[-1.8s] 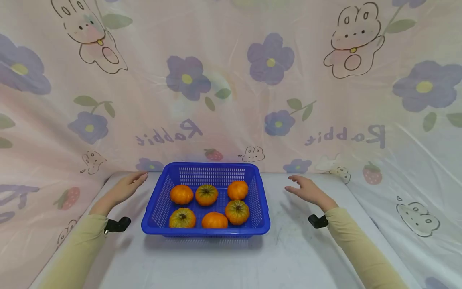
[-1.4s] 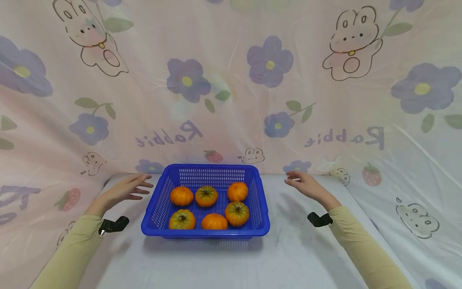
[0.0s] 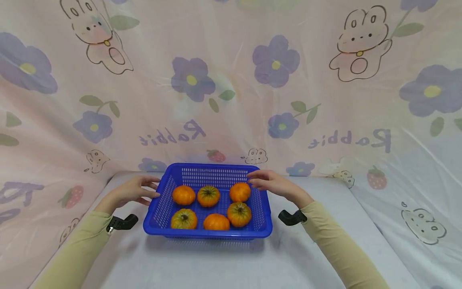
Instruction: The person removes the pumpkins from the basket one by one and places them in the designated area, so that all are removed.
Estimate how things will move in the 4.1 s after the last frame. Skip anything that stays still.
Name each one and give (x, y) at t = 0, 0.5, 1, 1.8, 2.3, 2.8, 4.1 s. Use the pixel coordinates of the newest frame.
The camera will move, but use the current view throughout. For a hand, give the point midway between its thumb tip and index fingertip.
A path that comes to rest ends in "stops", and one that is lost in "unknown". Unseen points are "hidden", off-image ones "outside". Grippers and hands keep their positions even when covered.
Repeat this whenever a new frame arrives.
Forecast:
right hand: (251, 180) (241, 184) (237, 189) (233, 195) (236, 202) (233, 206) (236, 216)

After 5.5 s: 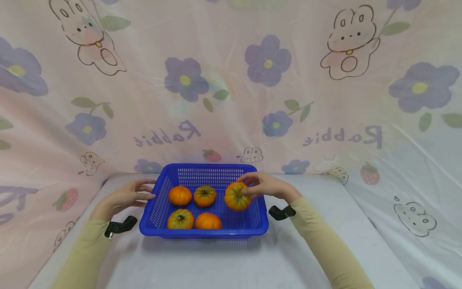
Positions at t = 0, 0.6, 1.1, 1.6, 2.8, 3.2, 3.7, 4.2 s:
small orange-green pumpkin: (238, 197) (261, 179) (273, 176) (274, 180) (270, 189) stops
right hand: (242, 189) (270, 173) (283, 173) (285, 178) (281, 186) (282, 187) (289, 187) (292, 172)

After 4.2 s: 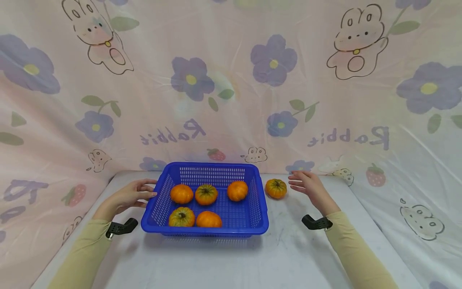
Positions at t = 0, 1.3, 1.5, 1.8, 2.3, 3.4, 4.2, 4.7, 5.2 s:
right hand: (296, 172) (239, 182) (232, 184) (222, 188) (212, 202) (206, 212) (205, 217) (208, 217) (213, 213)

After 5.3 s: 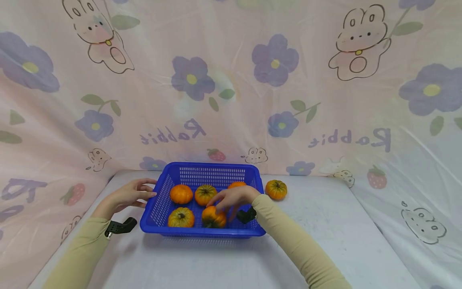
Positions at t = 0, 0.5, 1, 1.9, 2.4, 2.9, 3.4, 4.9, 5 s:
small orange-green pumpkin: (214, 218) (215, 215) (216, 209) (249, 183) (275, 180) (294, 183) (300, 190) stops
right hand: (213, 212) (213, 211) (215, 203) (254, 176) (284, 174) (304, 178) (311, 186) (313, 190) (312, 190)

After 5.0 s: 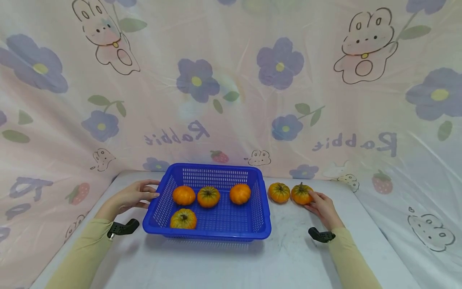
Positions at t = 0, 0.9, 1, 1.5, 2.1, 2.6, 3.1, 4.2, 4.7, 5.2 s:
right hand: (316, 194) (317, 195) (318, 195) (324, 198) (328, 191) (318, 176) (301, 169) (236, 175) (213, 189) (199, 195)

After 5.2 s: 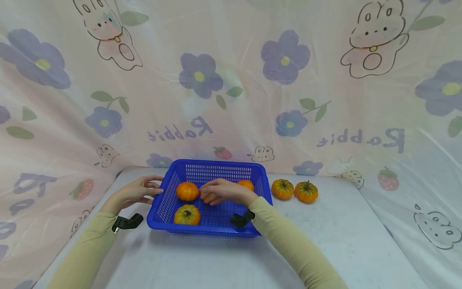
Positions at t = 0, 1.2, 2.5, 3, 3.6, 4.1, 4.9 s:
small yellow-orange pumpkin: (187, 215) (187, 215) (187, 215) (188, 215) (189, 215) (189, 208) (214, 180)
right hand: (202, 191) (193, 202) (191, 209) (194, 209) (193, 210) (194, 200) (222, 174)

